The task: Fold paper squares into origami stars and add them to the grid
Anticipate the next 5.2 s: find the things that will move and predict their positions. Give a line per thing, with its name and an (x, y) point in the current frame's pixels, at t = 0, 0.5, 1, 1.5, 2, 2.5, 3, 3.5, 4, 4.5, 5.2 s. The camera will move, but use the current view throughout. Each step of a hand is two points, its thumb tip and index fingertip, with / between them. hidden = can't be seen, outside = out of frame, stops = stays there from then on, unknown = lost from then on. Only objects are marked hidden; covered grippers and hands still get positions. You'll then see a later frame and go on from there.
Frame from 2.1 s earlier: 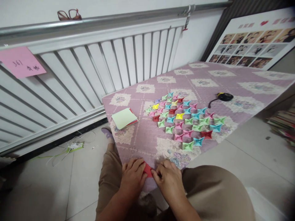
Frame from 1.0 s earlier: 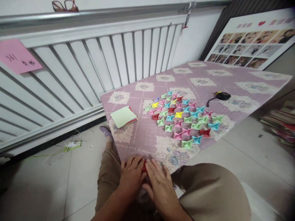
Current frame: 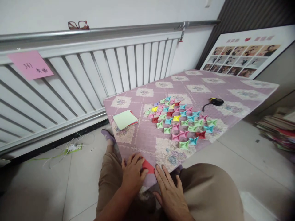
red origami paper: (147, 166) (148, 167) (147, 165) (148, 166) (154, 172) (152, 178) (147, 182) (151, 199) (151, 204) (152, 207) (151, 208)
left hand: (143, 169)/(145, 159) (141, 170)/(145, 159) (141, 171)/(141, 155) (134, 176)/(137, 160) (145, 179)/(135, 158) (151, 181)/(150, 177) (147, 187)/(148, 186) (147, 196)/(148, 194) (146, 202)/(149, 197) (146, 207)/(150, 200) (146, 209)/(149, 202)
right hand: (160, 187)/(152, 170) (161, 181)/(158, 170) (153, 170)/(152, 166) (155, 174)/(153, 175) (158, 174)/(158, 174) (154, 186)/(153, 181) (159, 186)/(159, 186) (157, 203)/(153, 198) (160, 215)/(153, 204) (157, 206)/(150, 199) (158, 208)/(150, 201)

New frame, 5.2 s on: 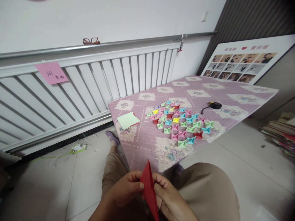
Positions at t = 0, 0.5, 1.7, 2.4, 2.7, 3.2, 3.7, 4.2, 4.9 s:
red origami paper: (149, 187) (149, 188) (152, 183) (154, 195) (150, 195) (150, 194) (155, 198) (154, 191) (156, 183)
left hand: (145, 186)/(148, 184) (142, 187)/(146, 186) (146, 182)/(152, 177) (146, 191)/(149, 195) (146, 189)/(145, 193) (147, 190)/(146, 192) (150, 206)/(147, 198) (150, 196)/(152, 193) (148, 184)/(151, 182)
right hand: (155, 184)/(149, 184) (151, 182)/(150, 183) (153, 184)/(148, 184) (153, 186)/(151, 196) (156, 207)/(151, 198) (153, 198)/(152, 204) (152, 214)/(153, 212) (155, 204)/(151, 197) (155, 194)/(152, 187)

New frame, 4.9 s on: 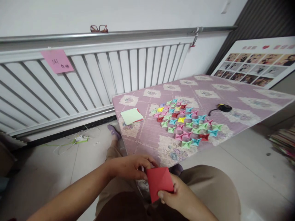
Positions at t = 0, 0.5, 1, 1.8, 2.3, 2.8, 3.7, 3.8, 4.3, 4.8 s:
red origami paper: (159, 182) (161, 176) (160, 176) (160, 170) (161, 158) (163, 150) (165, 150) (165, 147) (161, 141) (159, 142)
left hand: (152, 182)/(155, 181) (155, 190)/(157, 189) (156, 189)/(155, 190) (159, 178)/(157, 182) (160, 166)/(158, 169) (163, 153)/(162, 155) (166, 152)/(165, 153) (165, 149)/(163, 150) (163, 144)/(161, 144) (164, 147)/(161, 147)
right hand: (158, 193)/(155, 186) (162, 188)/(164, 191) (164, 191)/(163, 192) (160, 174)/(159, 176) (166, 155)/(166, 147) (164, 146)/(161, 148) (169, 141)/(168, 147) (172, 140)/(167, 142) (165, 145)/(165, 149) (163, 147)/(165, 150)

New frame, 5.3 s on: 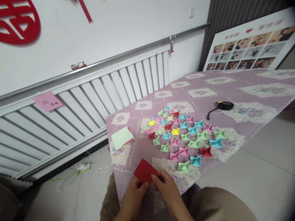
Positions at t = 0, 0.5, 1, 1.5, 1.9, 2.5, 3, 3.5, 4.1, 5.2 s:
red origami paper: (145, 172) (145, 172) (149, 171) (149, 170) (148, 171) (148, 170) (148, 171) (147, 172) (148, 181) (146, 176)
left hand: (150, 182)/(151, 180) (151, 182)/(151, 180) (152, 183)/(153, 181) (151, 183)/(152, 179) (145, 175)/(143, 179) (147, 178)/(145, 182) (139, 171)/(137, 177) (142, 173)/(140, 177) (142, 183)/(140, 169) (151, 211)/(151, 193)
right hand: (151, 174)/(155, 180) (153, 172)/(154, 180) (150, 175)/(148, 175) (149, 178)/(147, 177) (148, 180)/(146, 178) (147, 180)/(146, 183) (147, 182)/(146, 185) (146, 183)/(144, 184) (155, 180)/(152, 174) (148, 189)/(143, 178)

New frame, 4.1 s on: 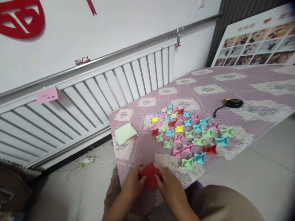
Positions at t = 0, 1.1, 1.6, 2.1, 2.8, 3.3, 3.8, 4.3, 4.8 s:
left hand: (145, 177)/(144, 164) (153, 204)/(154, 187) (153, 203)/(155, 183) (152, 202)/(154, 183) (153, 204)/(154, 184) (154, 204)/(154, 184) (154, 203)/(154, 184) (153, 204)/(154, 184) (143, 174)/(146, 168)
right hand: (158, 175)/(155, 169) (151, 183)/(146, 172) (154, 175)/(153, 162) (152, 171)/(151, 160) (151, 165)/(151, 165) (151, 163)/(151, 166) (149, 163)/(151, 167) (156, 172)/(153, 171) (156, 172)/(157, 176)

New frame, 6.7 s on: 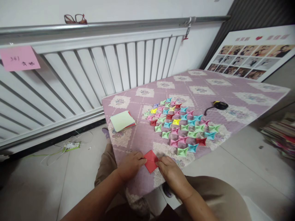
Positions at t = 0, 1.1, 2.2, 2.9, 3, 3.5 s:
red origami paper: (151, 161) (150, 161) (150, 174) (145, 181) (144, 183) (142, 187)
left hand: (143, 162)/(145, 162) (144, 157)/(145, 152) (143, 165)/(143, 167) (135, 174)/(140, 176) (133, 173)/(137, 174) (130, 175)/(135, 173)
right hand: (158, 165)/(156, 167) (159, 162)/(156, 160) (153, 169)/(152, 174) (148, 178)/(147, 179) (147, 178)/(147, 179) (146, 180)/(145, 180)

